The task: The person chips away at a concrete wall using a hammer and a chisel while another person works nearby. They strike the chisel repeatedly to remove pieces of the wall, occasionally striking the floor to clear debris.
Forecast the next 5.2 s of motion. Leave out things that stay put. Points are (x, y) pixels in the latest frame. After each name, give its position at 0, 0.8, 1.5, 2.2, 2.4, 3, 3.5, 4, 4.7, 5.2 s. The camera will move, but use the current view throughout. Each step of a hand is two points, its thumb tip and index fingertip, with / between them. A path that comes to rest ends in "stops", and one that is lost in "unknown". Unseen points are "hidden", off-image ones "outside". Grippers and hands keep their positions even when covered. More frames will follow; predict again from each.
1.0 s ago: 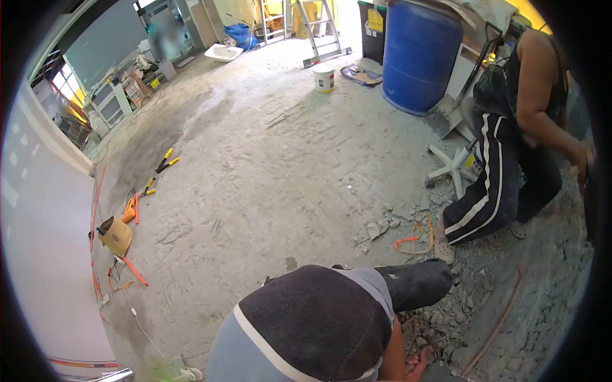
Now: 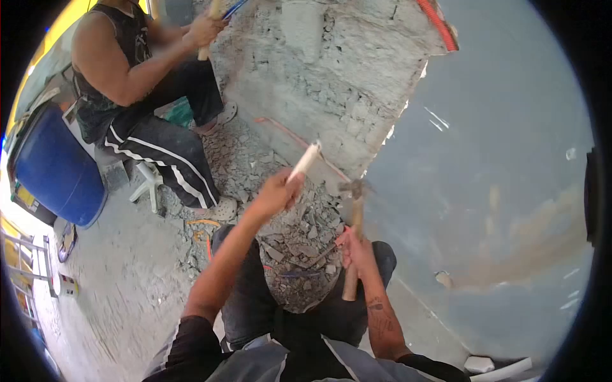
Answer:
wooden-handled claw hammer: (355, 237) (436, 93) (441, 94) (438, 117) (450, 102) (424, 113) (425, 121) (419, 100) (433, 90) (413, 113)
chisel with white handle: (302, 165) (372, 76) (372, 74) (375, 73) (381, 65) (372, 76) (373, 76) (372, 63) (371, 63) (370, 67)
left hand: (301, 173)/(301, 182) (374, 80)/(361, 87) (375, 77)/(360, 81) (377, 71)/(361, 78) (381, 66)/(369, 74) (377, 73)/(364, 80) (371, 75)/(358, 84) (375, 65)/(360, 70) (372, 64)/(357, 70) (373, 69)/(358, 76)
right hand: (354, 225)/(345, 241) (431, 76)/(431, 92) (433, 70)/(433, 84) (424, 86)/(431, 109) (444, 71)/(441, 92) (406, 89)/(415, 109) (413, 95)/(418, 117) (403, 78)/(412, 92) (425, 64)/(426, 80) (404, 87)/(407, 110)

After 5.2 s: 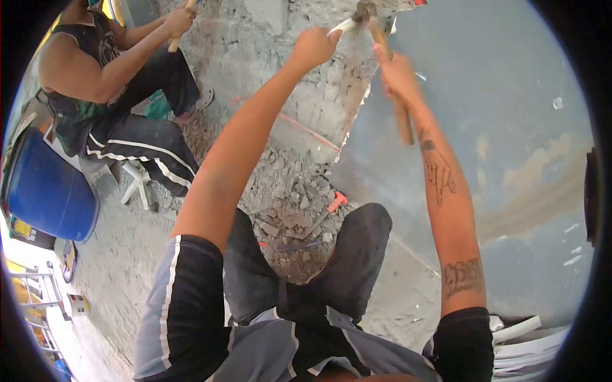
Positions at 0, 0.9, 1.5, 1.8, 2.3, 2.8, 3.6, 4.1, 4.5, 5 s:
wooden-handled claw hammer: (388, 69) (406, 88) (394, 73) (410, 71) (377, 84) (405, 89) (386, 75) (376, 75) (390, 78) (376, 84)
chisel with white handle: (338, 30) (348, 49) (346, 46) (345, 47) (344, 46) (338, 59) (338, 51) (333, 51) (341, 47) (340, 50)
left hand: (342, 31)/(327, 40) (349, 59)/(336, 62) (348, 55)/(337, 61) (349, 56)/(338, 63) (350, 57)/(338, 61) (341, 70)/(328, 71) (341, 62)/(331, 67) (335, 61)/(321, 66) (345, 54)/(332, 59) (347, 59)/(333, 63)
right hand: (375, 44)/(381, 67) (411, 76)/(399, 94) (391, 57)/(386, 76) (407, 57)/(395, 73) (367, 61)/(369, 81) (405, 75)/(397, 95) (383, 59)/(376, 72) (375, 57)/(368, 67) (397, 59)/(379, 71) (372, 54)/(370, 79)

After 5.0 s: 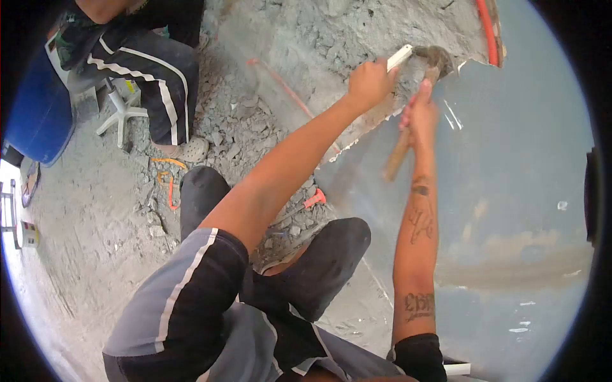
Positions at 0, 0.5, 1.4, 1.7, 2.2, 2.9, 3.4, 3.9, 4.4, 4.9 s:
wooden-handled claw hammer: (416, 110) (430, 108) (434, 133) (434, 121) (445, 98) (422, 103) (400, 126) (459, 94) (434, 103) (406, 119)
chisel with white handle: (395, 61) (394, 57) (382, 51) (386, 39) (388, 45) (382, 52) (351, 55) (388, 51) (389, 57) (357, 77)
left hand: (397, 73)/(381, 69) (394, 66)/(377, 65) (383, 60)/(373, 54) (382, 45)/(369, 49) (386, 49)/(369, 47) (381, 58)/(365, 53) (352, 58)/(336, 59) (388, 56)/(371, 58) (388, 66)/(370, 62) (360, 79)/(344, 75)
right hand: (427, 82)/(412, 102) (445, 89)/(419, 96) (451, 112)/(427, 126) (446, 96)/(427, 112) (457, 79)/(438, 88) (423, 66)/(415, 89) (403, 92)/(391, 113) (465, 59)/(454, 78) (452, 74)/(443, 85) (400, 97)/(401, 119)

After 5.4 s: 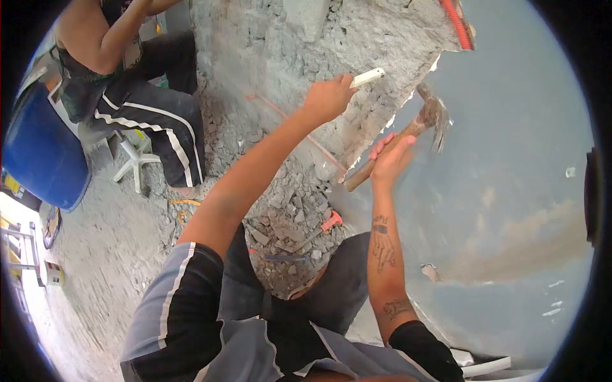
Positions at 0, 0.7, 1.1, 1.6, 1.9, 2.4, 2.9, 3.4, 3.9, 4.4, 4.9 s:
wooden-handled claw hammer: (398, 144) (386, 129) (394, 109) (399, 76) (414, 67) (390, 96) (422, 122) (380, 128) (375, 135) (374, 124) (381, 125)
chisel with white handle: (363, 79) (358, 74) (357, 68) (351, 58) (350, 56) (349, 59) (364, 77) (362, 75) (355, 83) (360, 78) (361, 76)
left hand: (356, 89)/(348, 80) (352, 84)/(342, 77) (354, 77)/(341, 74) (352, 58)/(344, 67) (348, 57)/(340, 70) (348, 59)/(338, 74) (363, 85)/(352, 77) (359, 83)/(348, 82) (352, 92)/(341, 91) (358, 87)/(347, 87) (358, 85)/(348, 85)
right hand: (413, 134)/(387, 138) (392, 113)/(369, 121) (399, 89)/(383, 102) (397, 46)/(393, 70) (400, 28)/(398, 66) (382, 49)/(392, 70) (441, 111)/(408, 113) (401, 109)/(377, 119) (388, 119)/(368, 132) (390, 105)/(368, 122) (396, 99)/(373, 113)

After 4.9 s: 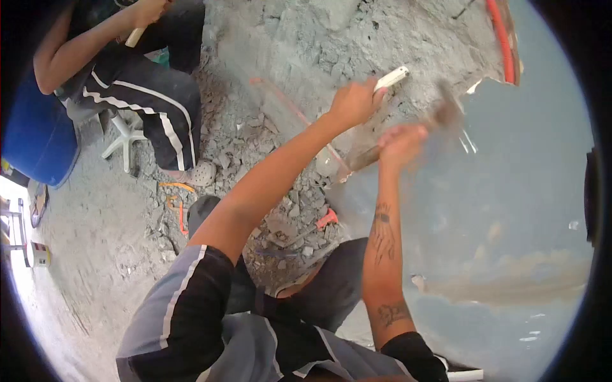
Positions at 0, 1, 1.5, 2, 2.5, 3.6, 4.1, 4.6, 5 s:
wooden-handled claw hammer: (404, 140) (473, 120) (441, 120) (402, 116) (393, 111) (312, 189) (331, 211) (364, 233) (442, 184)
chisel with white handle: (388, 80) (383, 72) (299, 131) (266, 160) (275, 162) (287, 151) (307, 180) (293, 149) (391, 78)
left hand: (384, 90)/(371, 87) (387, 76)/(369, 81) (301, 134)/(287, 138) (266, 163)/(257, 169) (276, 165)/(266, 169) (285, 171)/(279, 165) (291, 194)/(286, 187) (291, 158)/(280, 159) (387, 94)/(368, 87)
right hand: (426, 116)/(396, 125) (491, 110)/(452, 113) (451, 86)/(431, 106) (393, 76)/(395, 110) (378, 73)/(386, 104) (299, 183)/(300, 181) (314, 198)/(312, 194) (374, 205)/(363, 213) (452, 182)/(432, 174)

